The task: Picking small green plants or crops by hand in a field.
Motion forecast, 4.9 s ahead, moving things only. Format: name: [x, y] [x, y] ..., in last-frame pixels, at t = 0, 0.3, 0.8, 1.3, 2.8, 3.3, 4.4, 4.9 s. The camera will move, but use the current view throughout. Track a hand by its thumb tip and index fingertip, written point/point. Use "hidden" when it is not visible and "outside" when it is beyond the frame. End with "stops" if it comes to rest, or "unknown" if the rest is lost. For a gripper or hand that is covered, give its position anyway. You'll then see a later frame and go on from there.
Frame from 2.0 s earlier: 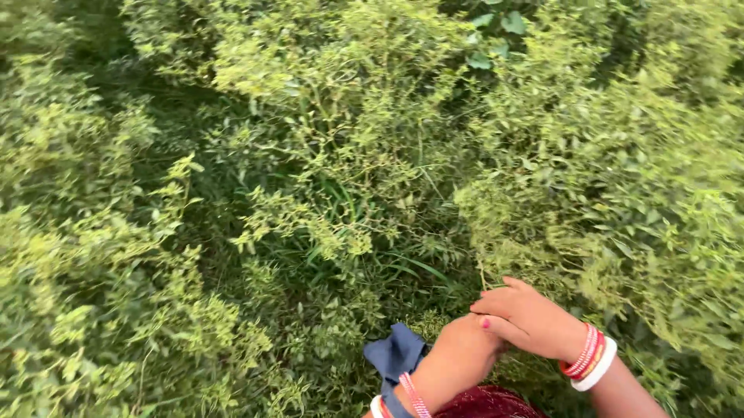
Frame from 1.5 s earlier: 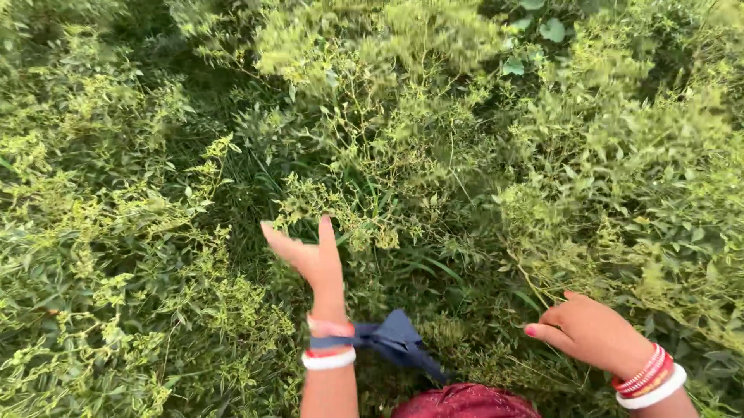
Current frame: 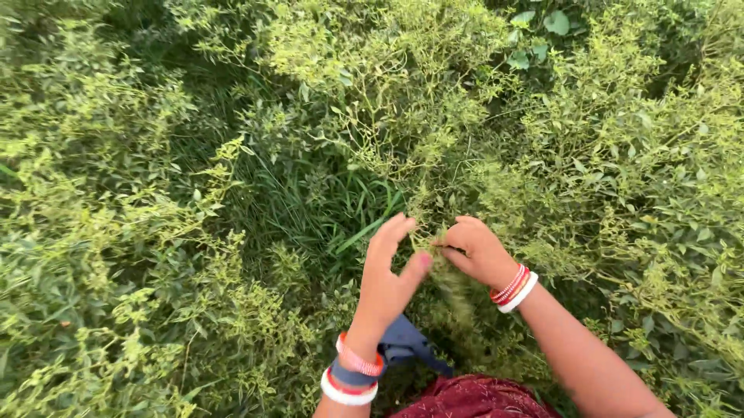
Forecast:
bushy yellow-green chili plant: [407, 134] [400, 132] [403, 142] [406, 177] [457, 196] [500, 210] [522, 187] [510, 180]
left hand: [428, 262]/[416, 228] [443, 260]/[437, 236] [406, 245]/[398, 228] [313, 188]/[268, 180] [399, 279]/[396, 271] [430, 303]/[419, 284] [501, 316]/[495, 259] [492, 310]/[479, 263]
right hand: [441, 254]/[437, 247] [451, 248]/[451, 240] [423, 251]/[419, 241] [424, 326]/[415, 320] [419, 290]/[405, 284] [444, 232]/[457, 192] [518, 248]/[507, 245] [515, 229]/[505, 219]

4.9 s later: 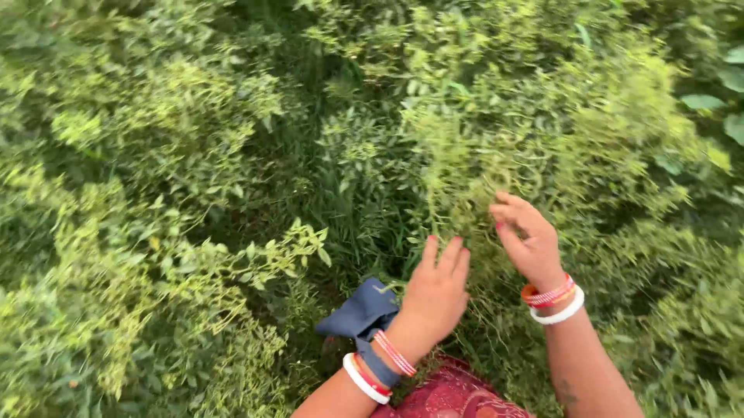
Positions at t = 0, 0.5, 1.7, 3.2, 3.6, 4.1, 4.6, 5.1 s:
bushy yellow-green chili plant: [506, 174] [479, 195] [474, 213] [442, 203] [426, 197] [416, 205] [422, 193] [412, 195]
left hand: [466, 297]/[463, 252] [429, 290]/[418, 253] [415, 301]/[417, 276] [448, 275]/[439, 244] [452, 275]/[445, 245] [483, 265]/[482, 239] [433, 230]/[416, 213] [423, 241]/[408, 226]
right hand: [502, 223]/[495, 212] [514, 219]/[547, 198] [495, 256]/[492, 244] [469, 242]/[444, 244] [453, 195]/[444, 184] [404, 234]/[395, 219] [411, 226]/[402, 206] [440, 166]/[466, 154]

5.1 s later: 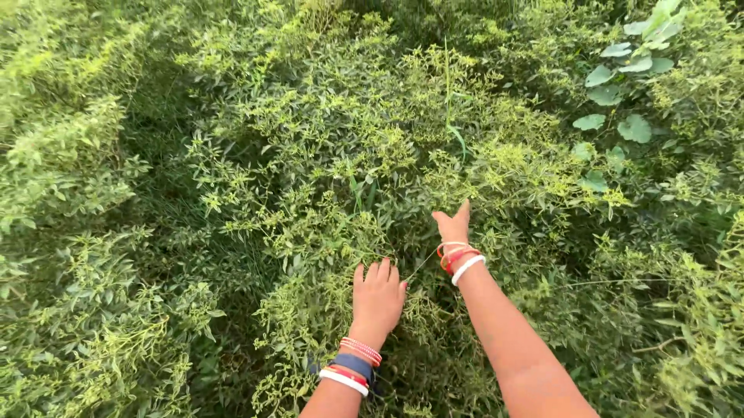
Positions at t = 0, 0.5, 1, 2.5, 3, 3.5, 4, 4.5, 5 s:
bushy yellow-green chili plant: [401, 238] [405, 234] [412, 241] [413, 254] [426, 247] [423, 245] [425, 241] [417, 242] [420, 251]
left hand: [406, 283]/[393, 268] [406, 286]/[397, 258] [406, 289]/[387, 259] [404, 295]/[384, 274] [408, 296]/[387, 275] [445, 290]/[456, 268] [461, 288]/[454, 277] [445, 279]/[426, 273] [441, 290]/[429, 297]
right hand: [436, 211]/[464, 201] [403, 231]/[389, 228] [398, 246]/[381, 249] [513, 210]/[506, 208] [500, 219]/[509, 220] [432, 277]/[440, 265] [439, 284]/[449, 273] [437, 283]/[435, 282] [437, 299]/[442, 297]

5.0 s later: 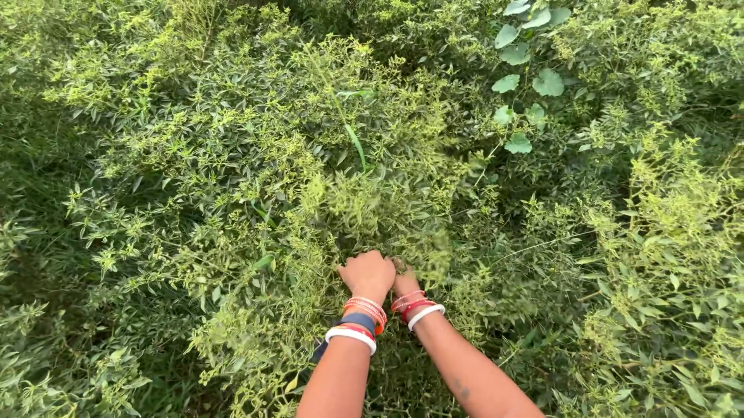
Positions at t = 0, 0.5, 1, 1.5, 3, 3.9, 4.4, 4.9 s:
bushy yellow-green chili plant: [363, 221] [377, 224] [389, 227] [390, 225] [369, 215] [367, 224] [369, 211] [381, 215]
left hand: [387, 261]/[377, 268] [386, 276]/[383, 279] [393, 268]/[389, 276] [397, 270]/[390, 276] [372, 283]/[367, 282] [381, 271]/[384, 260] [377, 261]/[381, 257] [385, 270]/[385, 272]
right hand: [385, 264]/[390, 260] [393, 278]/[399, 269] [405, 283]/[409, 278] [419, 270]/[418, 278] [376, 244]/[378, 229] [380, 266]/[379, 262] [382, 259]/[383, 254] [393, 280]/[396, 280]

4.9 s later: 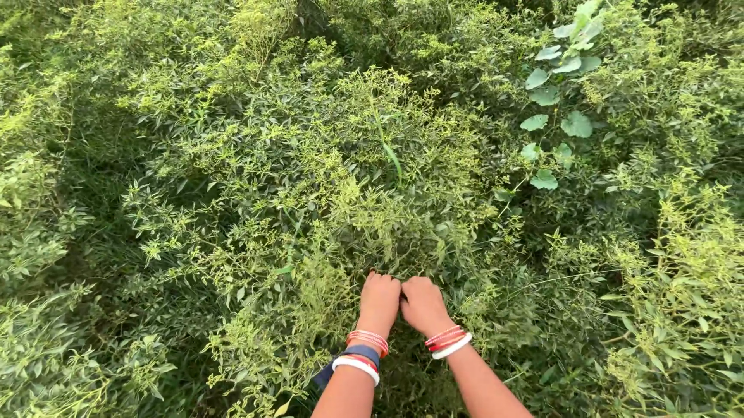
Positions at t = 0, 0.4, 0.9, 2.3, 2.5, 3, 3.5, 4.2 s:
bushy yellow-green chili plant: [387, 235] [382, 249] [367, 248] [338, 226] [336, 221] [351, 226] [337, 256] [327, 230]
left hand: [395, 289]/[395, 292] [391, 305]/[394, 305] [383, 305]/[385, 305] [375, 277]/[337, 261] [371, 276]/[337, 263] [378, 300]/[369, 281] [159, 339]/[144, 324] [344, 308]/[320, 268]
right hand: [404, 298]/[408, 298] [412, 297]/[413, 293] [422, 220]/[417, 209] [351, 277]/[339, 258] [363, 267]/[343, 250] [377, 230]/[363, 217] [330, 244]/[300, 234] [365, 276]/[340, 272]

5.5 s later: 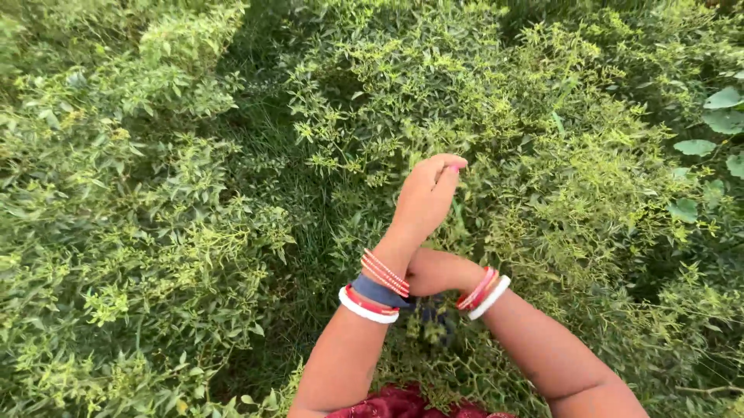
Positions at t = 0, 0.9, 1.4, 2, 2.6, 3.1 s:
bushy yellow-green chili plant: [511, 226] [509, 218] [490, 225] [500, 220] [508, 242] [592, 297]
left hand: [454, 170]/[462, 164] [472, 193]/[480, 188] [460, 215]/[462, 212] [233, 235]/[204, 217] [295, 308]/[288, 314] [396, 352]/[388, 352]
right hand: [392, 288]/[384, 281] [379, 319]/[363, 305] [368, 311]/[358, 298] [469, 274]/[470, 273] [470, 299]/[468, 291] [415, 323]/[387, 292]

